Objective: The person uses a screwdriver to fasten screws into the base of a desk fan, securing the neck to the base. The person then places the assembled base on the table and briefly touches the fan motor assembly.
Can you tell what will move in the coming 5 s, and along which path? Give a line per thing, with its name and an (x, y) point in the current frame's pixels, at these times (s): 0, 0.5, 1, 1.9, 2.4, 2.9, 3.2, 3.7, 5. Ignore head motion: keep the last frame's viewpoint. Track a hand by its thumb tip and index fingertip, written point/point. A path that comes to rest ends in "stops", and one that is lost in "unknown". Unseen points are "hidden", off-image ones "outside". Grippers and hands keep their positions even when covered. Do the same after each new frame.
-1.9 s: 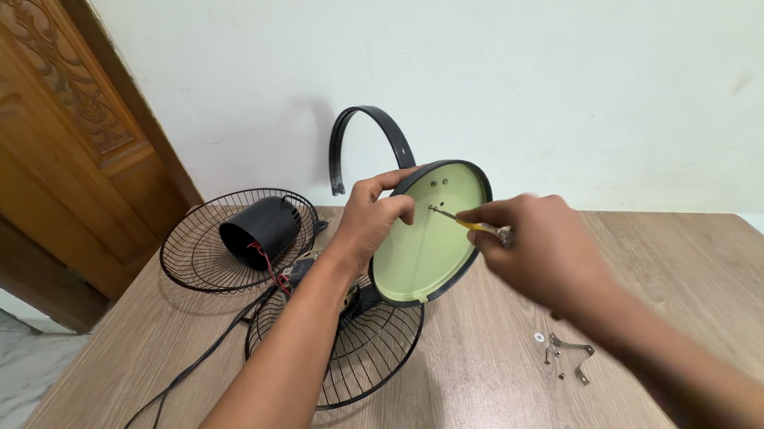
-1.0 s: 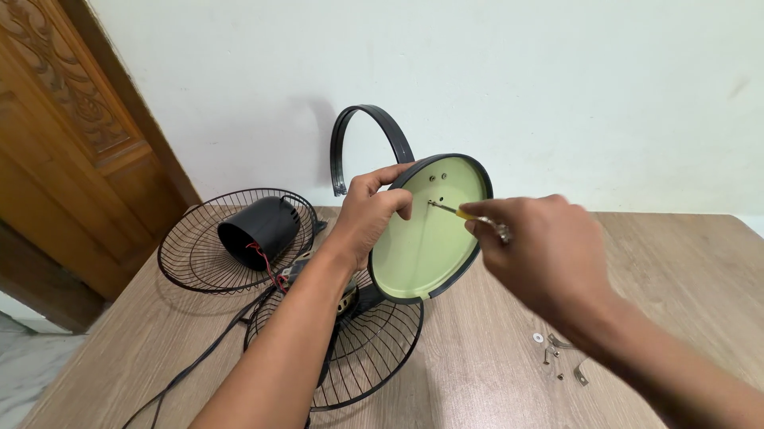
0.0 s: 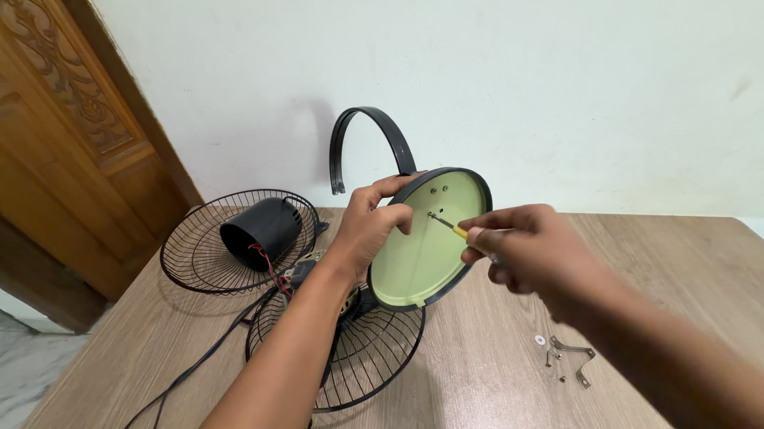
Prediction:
yellow, clear and red screwdriver: (468, 236) (471, 240) (488, 244) (482, 244) (476, 236) (478, 234) (467, 236) (476, 231) (487, 242)
right hand: (472, 237)/(461, 236) (463, 247)/(458, 232) (484, 234)/(468, 234) (470, 244)/(465, 239) (477, 247)/(466, 234) (469, 238)/(469, 226) (473, 244)/(466, 235) (468, 243)/(470, 221) (473, 225)/(461, 235)

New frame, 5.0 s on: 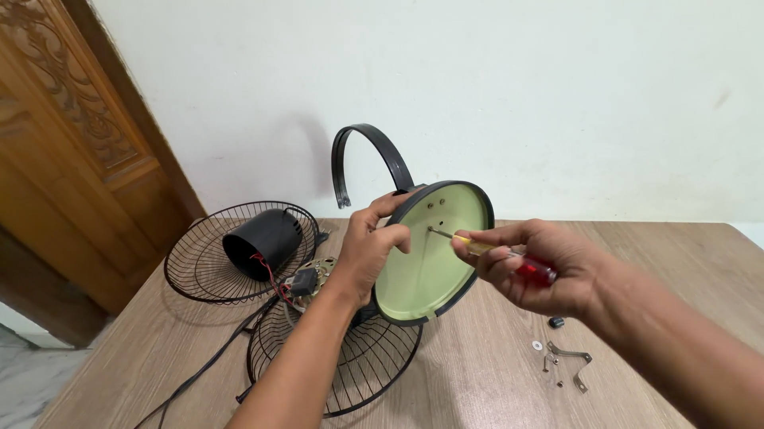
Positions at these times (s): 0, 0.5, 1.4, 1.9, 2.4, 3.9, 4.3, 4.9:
yellow, clear and red screwdriver: (483, 250) (467, 249) (481, 242) (471, 238) (482, 242) (465, 256) (530, 255) (568, 303)
small metal screw: (430, 229) (434, 231) (431, 218) (430, 222) (436, 219) (432, 237) (414, 228) (411, 222)
left hand: (403, 243)/(425, 202) (411, 246)/(432, 204) (404, 230)/(422, 186) (410, 234)/(424, 192) (411, 230)/(427, 189) (412, 250)/(437, 205) (386, 241)/(401, 200) (384, 239)/(398, 194)
right hand: (469, 234)/(458, 244) (468, 255)/(460, 242) (473, 234)/(467, 246) (473, 251)/(465, 238) (476, 239)/(472, 239) (472, 254)/(459, 256) (505, 260)/(501, 282) (557, 325)/(561, 317)

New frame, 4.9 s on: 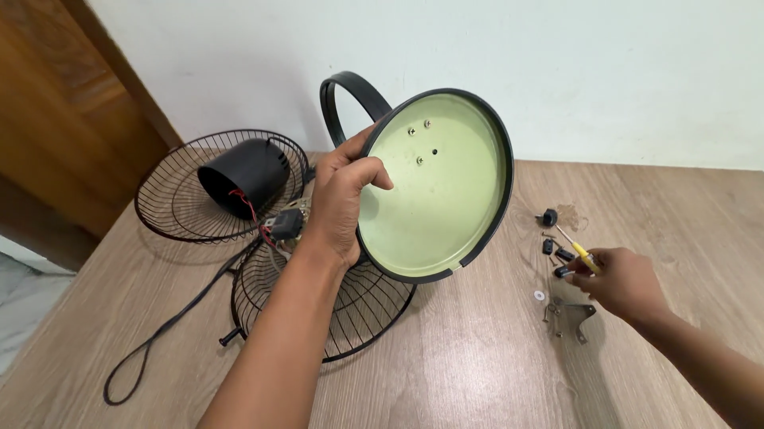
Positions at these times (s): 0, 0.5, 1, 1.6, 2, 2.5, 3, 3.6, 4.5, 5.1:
round green and black fan base with curved neck: (433, 185) (440, 186) (451, 184) (461, 182) (461, 181) (461, 186) (466, 191) (465, 192) (443, 190) (438, 202)
yellow, clear and red screwdriver: (585, 256) (568, 250) (529, 140) (528, 149) (531, 144) (529, 141) (526, 145) (515, 147) (504, 196) (502, 197)
small metal screw: (419, 160) (423, 165) (435, 162) (446, 160) (445, 159) (448, 165) (458, 170) (454, 172) (429, 169) (434, 180)
small metal screw: hidden hidden (471, 139) (468, 150) (468, 148) (469, 152) (478, 158) (472, 158) (449, 158) (454, 173)
left hand: (384, 180)/(405, 124) (386, 187)/(405, 128) (396, 185)/(413, 123) (406, 187)/(426, 119) (403, 188)/(426, 120) (409, 194)/(433, 119) (429, 202)/(451, 121) (427, 200)/(442, 126) (398, 195)/(417, 127) (411, 206)/(437, 133)
right hand: (570, 279)/(574, 270) (557, 263)/(571, 257) (484, 145)/(480, 154) (480, 154)/(474, 161) (482, 150)/(476, 161) (484, 156)/(485, 170) (489, 147)/(476, 169) (482, 145)/(469, 177) (512, 197)/(511, 194) (528, 219)/(526, 212)

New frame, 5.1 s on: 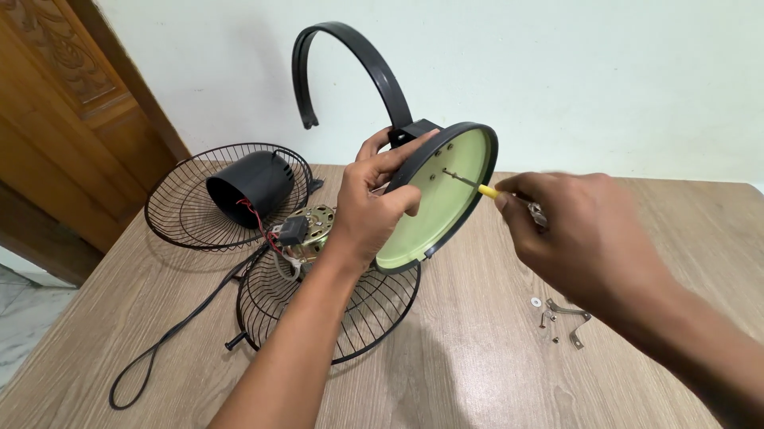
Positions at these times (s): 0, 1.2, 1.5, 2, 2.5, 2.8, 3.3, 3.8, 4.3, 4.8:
round green and black fan base with curved neck: (436, 198) (431, 192) (433, 200) (443, 209) (442, 216) (429, 218) (433, 209) (438, 215) (437, 205) (437, 204)
yellow, clear and red screwdriver: (495, 195) (499, 195) (499, 208) (514, 193) (507, 195) (486, 199) (496, 188) (498, 191) (511, 200) (491, 185)
small metal screw: (432, 178) (427, 170) (432, 178) (438, 185) (435, 190) (426, 193) (428, 184) (437, 190) (435, 181) (432, 179)
small metal screw: (450, 173) (446, 168) (449, 175) (457, 179) (453, 185) (441, 188) (444, 178) (452, 185) (451, 176) (448, 173)
left hand: (411, 202)/(435, 134) (402, 188)/(433, 128) (408, 201)/(439, 139) (404, 198)/(431, 147) (405, 208)/(428, 161) (396, 211)/(421, 159) (394, 204)/(422, 151) (408, 204)/(435, 152) (402, 198)/(430, 143) (401, 195)/(426, 146)
right hand: (520, 215)/(518, 209) (487, 217)/(492, 192) (508, 201)/(489, 206) (509, 200)/(493, 179) (497, 216)/(496, 194) (493, 203)/(491, 199) (520, 191)/(514, 182) (507, 210)/(493, 188) (506, 198)/(494, 191) (488, 197)/(481, 175)

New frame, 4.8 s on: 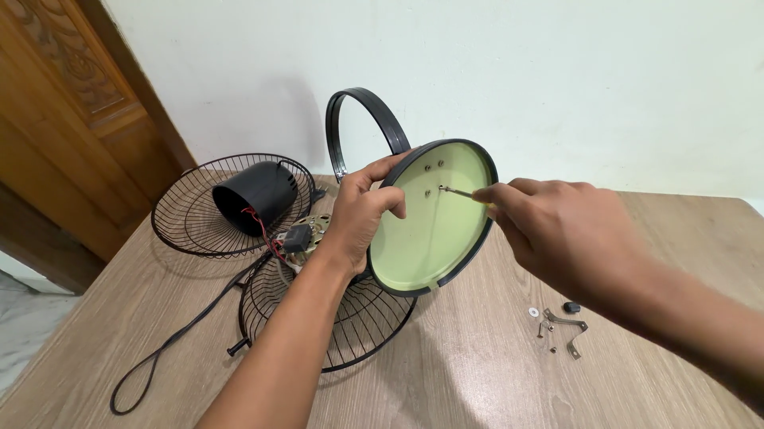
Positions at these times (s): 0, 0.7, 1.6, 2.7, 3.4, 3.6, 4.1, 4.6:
round green and black fan base with curved neck: (432, 217) (431, 195) (434, 197) (429, 211) (422, 211) (426, 219) (420, 217) (419, 214)
yellow, clear and red screwdriver: (483, 199) (493, 195) (503, 189) (494, 205) (485, 210) (489, 204) (491, 214) (470, 202)
small metal screw: (427, 193) (420, 171) (426, 175) (428, 188) (421, 188) (427, 195) (421, 194) (420, 189)
small metal screw: (443, 187) (437, 163) (444, 168) (443, 184) (436, 185) (441, 192) (436, 190) (436, 188)
left hand: (399, 208)/(423, 161) (385, 190)/(405, 140) (394, 191)/(417, 135) (399, 205)/(432, 151) (397, 204)/(427, 155) (403, 208)/(433, 164) (399, 209)/(428, 163) (401, 203)/(429, 160)
right hand: (480, 210)/(474, 189) (481, 214)/(473, 183) (503, 205)/(499, 182) (479, 211)/(471, 192) (481, 219)/(479, 217) (489, 213)/(492, 206) (486, 200)/(485, 212) (483, 217)/(475, 207)

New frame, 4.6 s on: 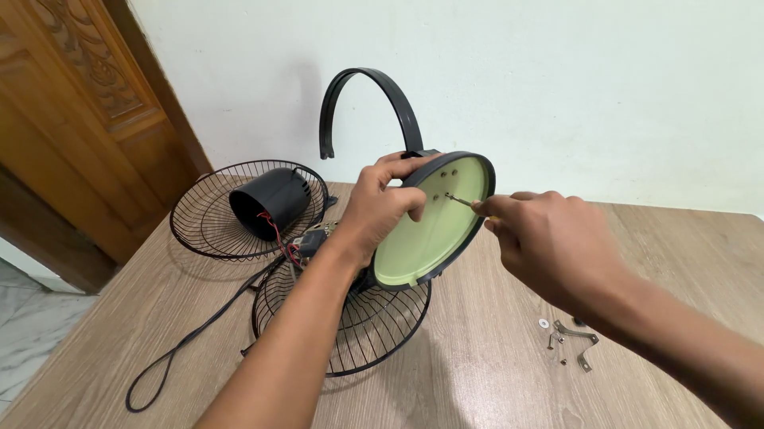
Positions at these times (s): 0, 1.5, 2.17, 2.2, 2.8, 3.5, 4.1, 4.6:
yellow, clear and red screwdriver: (483, 210) (501, 202) (509, 206) (508, 206) (494, 204) (493, 197) (491, 196) (486, 197)
small metal screw: (434, 197) (443, 189) (440, 187) (439, 186) stops
small metal screw: (449, 195) (457, 185) (454, 182) (453, 181) (450, 188) (452, 186) (447, 177) (447, 182)
left hand: (415, 209)/(444, 168) (415, 203)/(444, 150) (413, 203)/(440, 151) (413, 201)/(440, 149) (413, 208)/(439, 159) (412, 203)/(436, 156) (404, 195)/(427, 148) (405, 202)/(430, 153)
right hand: (496, 226)/(488, 215) (510, 211)/(497, 198) (509, 200)/(487, 191) (509, 201)/(487, 191) (507, 218)/(490, 206) (514, 204)/(481, 192) (487, 214)/(483, 197) (498, 199)/(493, 195)

